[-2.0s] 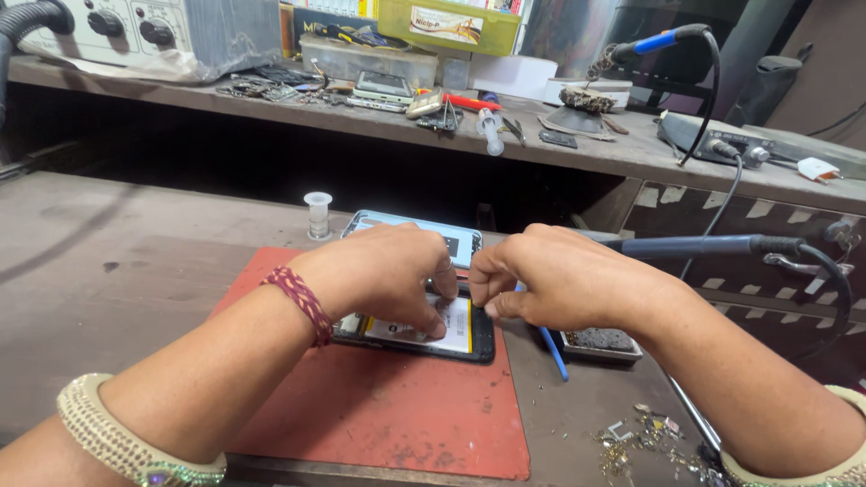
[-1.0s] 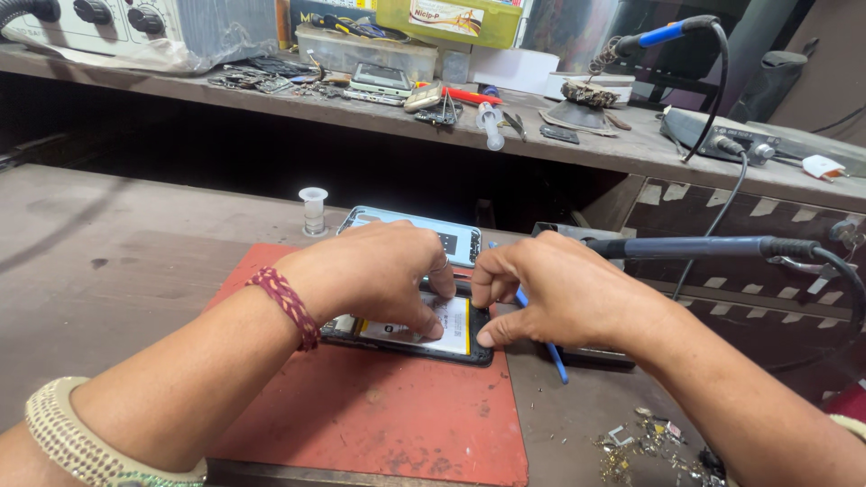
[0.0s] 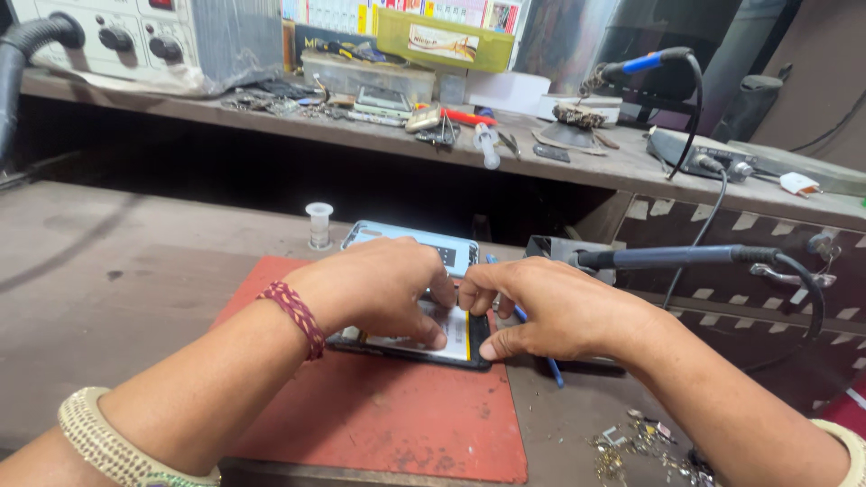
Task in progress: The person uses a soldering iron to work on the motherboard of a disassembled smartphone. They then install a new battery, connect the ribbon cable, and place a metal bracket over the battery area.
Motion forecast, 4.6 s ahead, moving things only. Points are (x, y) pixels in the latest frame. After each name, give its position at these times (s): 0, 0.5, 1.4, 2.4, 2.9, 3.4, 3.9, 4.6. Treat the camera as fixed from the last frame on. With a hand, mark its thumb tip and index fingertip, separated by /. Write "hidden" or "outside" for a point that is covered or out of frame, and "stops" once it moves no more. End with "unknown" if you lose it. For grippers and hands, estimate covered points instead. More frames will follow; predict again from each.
small phone camera module: hidden (308, 306) hidden hidden hidden (346, 279) (355, 296) (346, 297)
left hand: (431, 349)/(447, 306) (383, 296)/(381, 284) (340, 305)/(359, 285) (308, 316)/(309, 298) (328, 290)/(328, 280) (347, 276)/(343, 282) (348, 301)/(350, 301) (342, 294)/(343, 299)
right hand: (485, 362)/(465, 305) (438, 292)/(426, 272) (405, 299)/(389, 283) (373, 294)/(352, 276) (355, 289)/(341, 270) (359, 286)/(352, 274) (362, 301)/(361, 284) (355, 302)/(353, 296)

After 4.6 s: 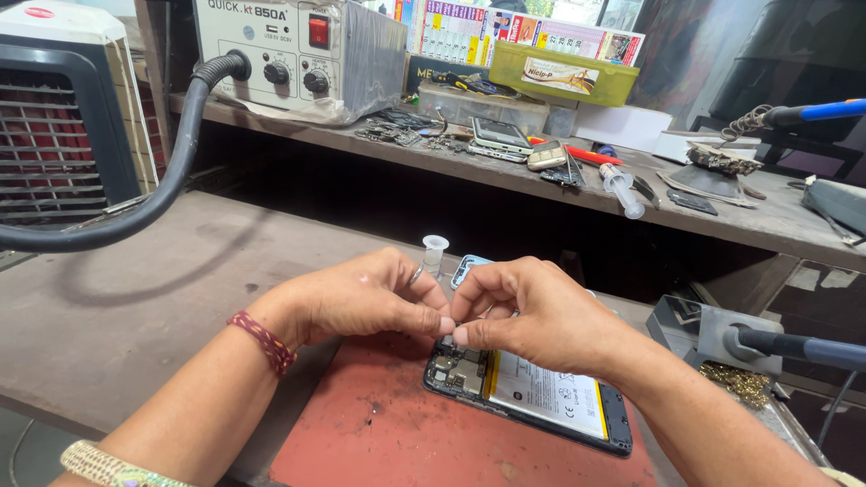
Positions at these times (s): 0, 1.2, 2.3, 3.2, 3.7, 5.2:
small phone camera module: (452, 333) (441, 358) (439, 367) hidden hidden hidden
left hand: (448, 329)/(446, 333) (431, 317)/(440, 314) (416, 360)/(454, 313) (435, 375)/(463, 314) (432, 381)/(461, 310) (416, 353)/(456, 285)
right hand: (461, 339)/(459, 332) (448, 366)/(438, 359) (448, 372)/(439, 367) (452, 365)/(439, 355) (446, 371)/(442, 362) (426, 377)/(435, 363)

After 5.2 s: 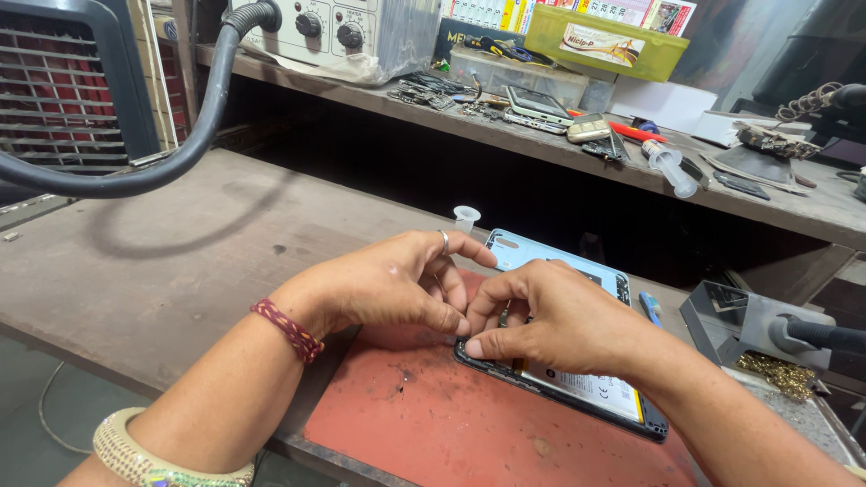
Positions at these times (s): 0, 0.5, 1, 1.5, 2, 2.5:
right hand: (461, 353)/(470, 340) (477, 340)/(473, 338) (493, 327)/(483, 326) (487, 344)/(484, 330) (470, 350)/(480, 330) (472, 353)/(480, 330)

